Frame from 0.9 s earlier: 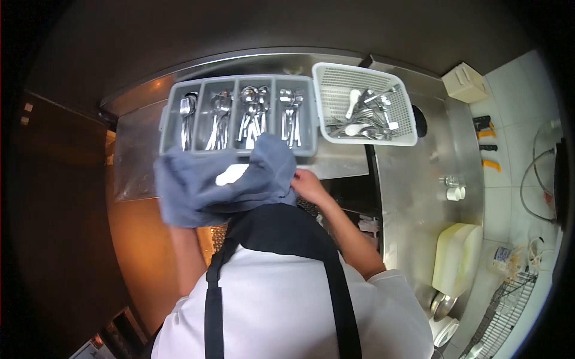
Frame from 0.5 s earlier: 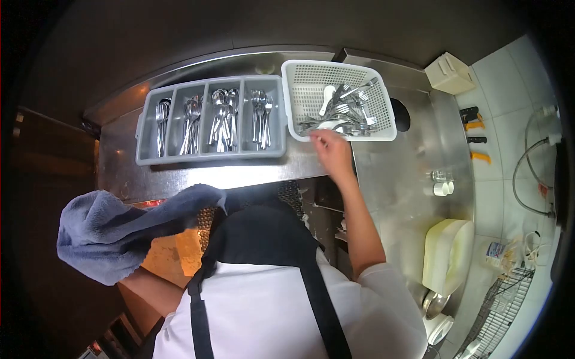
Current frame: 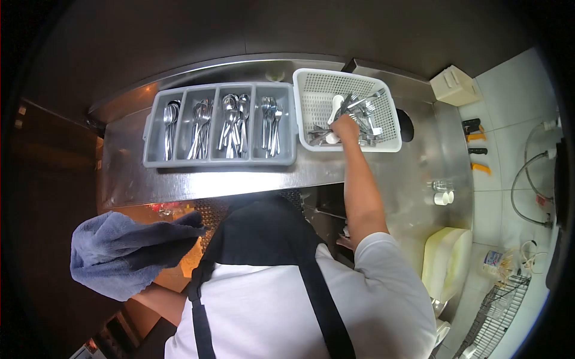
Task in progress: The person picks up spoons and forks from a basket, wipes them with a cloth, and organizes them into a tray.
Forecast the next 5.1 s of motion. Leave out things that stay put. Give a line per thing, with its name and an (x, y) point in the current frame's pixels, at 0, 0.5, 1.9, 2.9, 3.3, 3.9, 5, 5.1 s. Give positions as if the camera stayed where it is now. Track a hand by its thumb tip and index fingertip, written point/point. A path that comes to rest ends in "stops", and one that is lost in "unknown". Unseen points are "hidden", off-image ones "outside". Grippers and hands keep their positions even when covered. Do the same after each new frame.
blue-grey cloth: (126, 251) (105, 213) (257, 171) (270, 165) (280, 159) (262, 162) (302, 153) (289, 157)
bunch of metal spoons and forks: hidden hidden hidden hidden (293, 143) (257, 125) (315, 121) (298, 121)
left hand: (131, 225)/(121, 215) (118, 190)/(111, 180) (272, 164)/(263, 154) (290, 154)/(289, 152) (292, 125)/(305, 132) (273, 150)/(270, 148) (324, 137)/(319, 127) (307, 140)/(299, 127)
right hand: (333, 126)/(339, 125) (346, 119)/(348, 126) (330, 110)/(332, 115) (336, 124)/(338, 122) (305, 129)/(307, 128) (352, 142)/(348, 141) (340, 102)/(339, 97) (355, 103)/(357, 100)

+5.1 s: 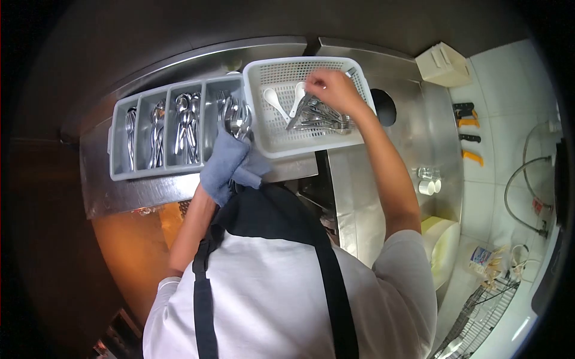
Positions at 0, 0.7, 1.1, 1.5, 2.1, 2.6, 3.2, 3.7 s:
blue-grey cloth: (231, 165) (211, 170) (215, 170) (225, 160) (210, 173) (207, 176) (225, 163) (220, 168)
bunch of metal spoons and forks: (239, 124) (211, 128) (221, 138) (235, 132) (203, 141) (204, 143) (237, 138) (223, 138)
pair of metal utensils: hidden hidden hidden hidden (328, 121) (331, 122) (297, 123) hidden
left hand: (249, 144)/(241, 130) (234, 146)/(231, 146) (246, 158)/(244, 165) (249, 137)/(246, 129) (215, 160)/(219, 157) (224, 159)/(226, 157) (251, 132)/(266, 135) (234, 147)/(227, 134)
right hand: (307, 94)/(311, 89) (327, 127)/(327, 126) (331, 120)/(334, 118) (269, 130)/(258, 118) (345, 125)/(345, 123) (350, 119)/(350, 118) (326, 108)/(321, 98) (322, 130)/(322, 126)

